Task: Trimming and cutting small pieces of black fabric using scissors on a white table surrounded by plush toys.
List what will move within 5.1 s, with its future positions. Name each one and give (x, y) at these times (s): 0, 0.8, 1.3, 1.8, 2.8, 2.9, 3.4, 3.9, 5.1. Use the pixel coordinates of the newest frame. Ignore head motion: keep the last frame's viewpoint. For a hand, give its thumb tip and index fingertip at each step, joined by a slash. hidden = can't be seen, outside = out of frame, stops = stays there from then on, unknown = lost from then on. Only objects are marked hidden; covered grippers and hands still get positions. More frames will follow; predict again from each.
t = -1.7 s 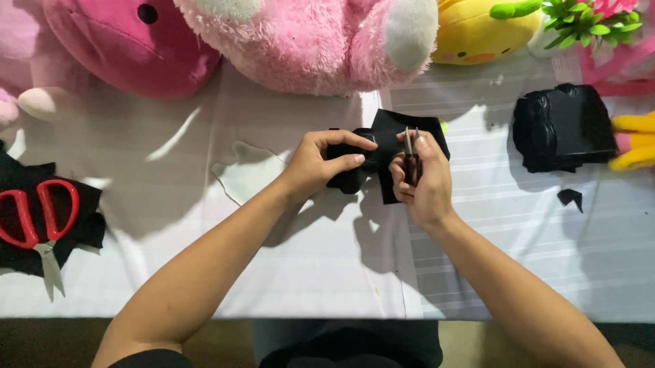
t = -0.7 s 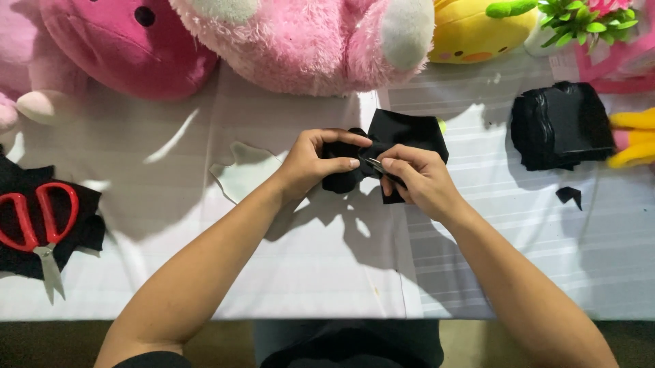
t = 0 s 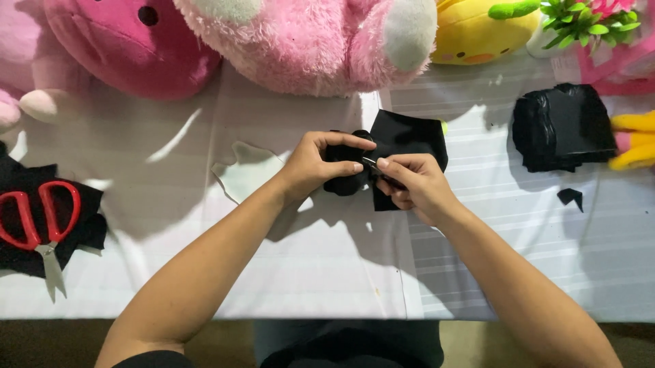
left hand: (363, 169)/(370, 141) (361, 171)/(369, 143) (358, 162)/(367, 138) (360, 153)/(367, 133) (369, 157)/(366, 127) (370, 157)/(367, 127) (370, 155)/(367, 125) (370, 153)/(365, 122) (369, 161)/(367, 126)
right hand: (380, 164)/(374, 178) (380, 166)/(374, 173) (379, 167)/(375, 176) (387, 159)/(388, 172) (384, 158)/(379, 170) (383, 158)/(377, 171) (382, 158)/(378, 171) (382, 157)/(377, 168) (380, 157)/(386, 178)

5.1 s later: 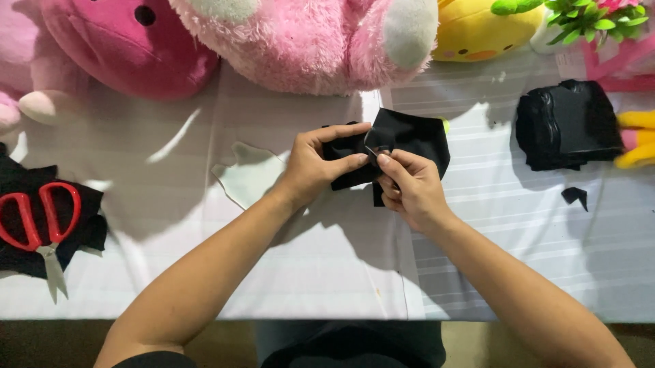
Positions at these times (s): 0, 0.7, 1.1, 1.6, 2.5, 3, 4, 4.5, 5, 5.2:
small black fabric piece: (358, 155) (359, 154) (360, 153) (360, 154) (360, 156) (352, 155) (351, 173) (381, 156) (381, 149) (382, 140)
small black thread snips: (382, 160) (381, 160) (383, 160) (382, 159) (381, 160) (412, 152) (391, 162) (427, 146) (418, 150) (420, 151)
left hand: (370, 161)/(367, 124) (375, 160)/(369, 121) (373, 158)/(367, 120) (375, 161)/(369, 121) (374, 163)/(369, 123) (351, 140)/(360, 123) (361, 173)/(376, 142) (373, 166)/(362, 185) (366, 153)/(391, 198) (370, 162)/(377, 202)
right hand: (381, 156)/(387, 177) (384, 157)/(376, 168) (384, 156)/(373, 163) (385, 156)/(376, 166) (383, 157)/(374, 162) (414, 146)/(400, 155) (376, 173)/(373, 175) (406, 149)/(404, 145) (404, 157)/(397, 150) (406, 155)/(398, 147)

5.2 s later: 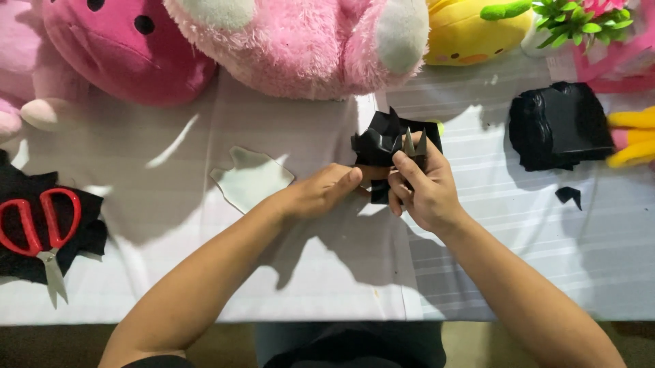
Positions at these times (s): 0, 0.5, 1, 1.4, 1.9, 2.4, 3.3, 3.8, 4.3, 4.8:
small black fabric piece: (378, 142) (356, 145) (364, 154) (369, 157) (374, 163) (376, 169) (377, 167) (379, 170) (371, 161) (353, 143)
small black thread snips: (416, 152) (403, 156) (412, 151) (417, 149) (417, 149) (411, 149) (410, 147) (410, 149) (416, 146) (397, 165)
left hand: (366, 163)/(373, 203) (355, 137)/(355, 143) (364, 162)/(361, 141) (360, 154)/(336, 89) (365, 170)/(375, 159) (368, 167)/(378, 147) (358, 146)/(369, 130) (367, 178)/(378, 163) (361, 164)/(369, 140) (355, 148)/(354, 117)
right hand: (402, 156)/(394, 148) (382, 163)/(377, 158) (389, 156)/(388, 160) (393, 151)/(392, 157) (396, 150)/(392, 153) (391, 152)/(388, 157) (390, 148)/(391, 158) (389, 150)/(388, 156) (397, 147)/(388, 144) (402, 146)/(367, 158)

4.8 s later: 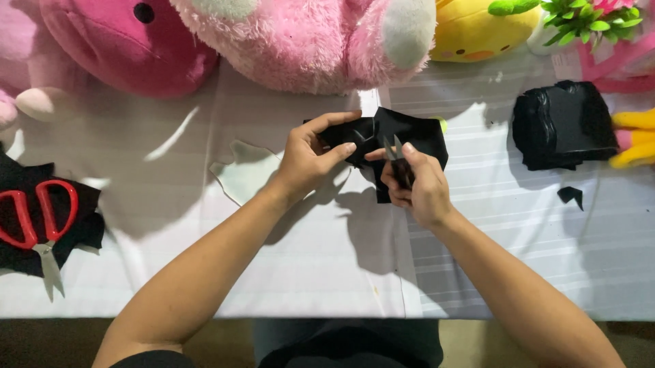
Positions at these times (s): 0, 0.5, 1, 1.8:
small black thread snips: (399, 163) (389, 166) (391, 164) (379, 183)
left hand: (358, 145)/(357, 114) (356, 147)/(362, 127) (360, 159)/(368, 147) (354, 142)/(356, 114)
right hand: (406, 144)/(370, 155) (393, 151)/(367, 156) (395, 150)/(369, 152) (375, 162)/(357, 174)

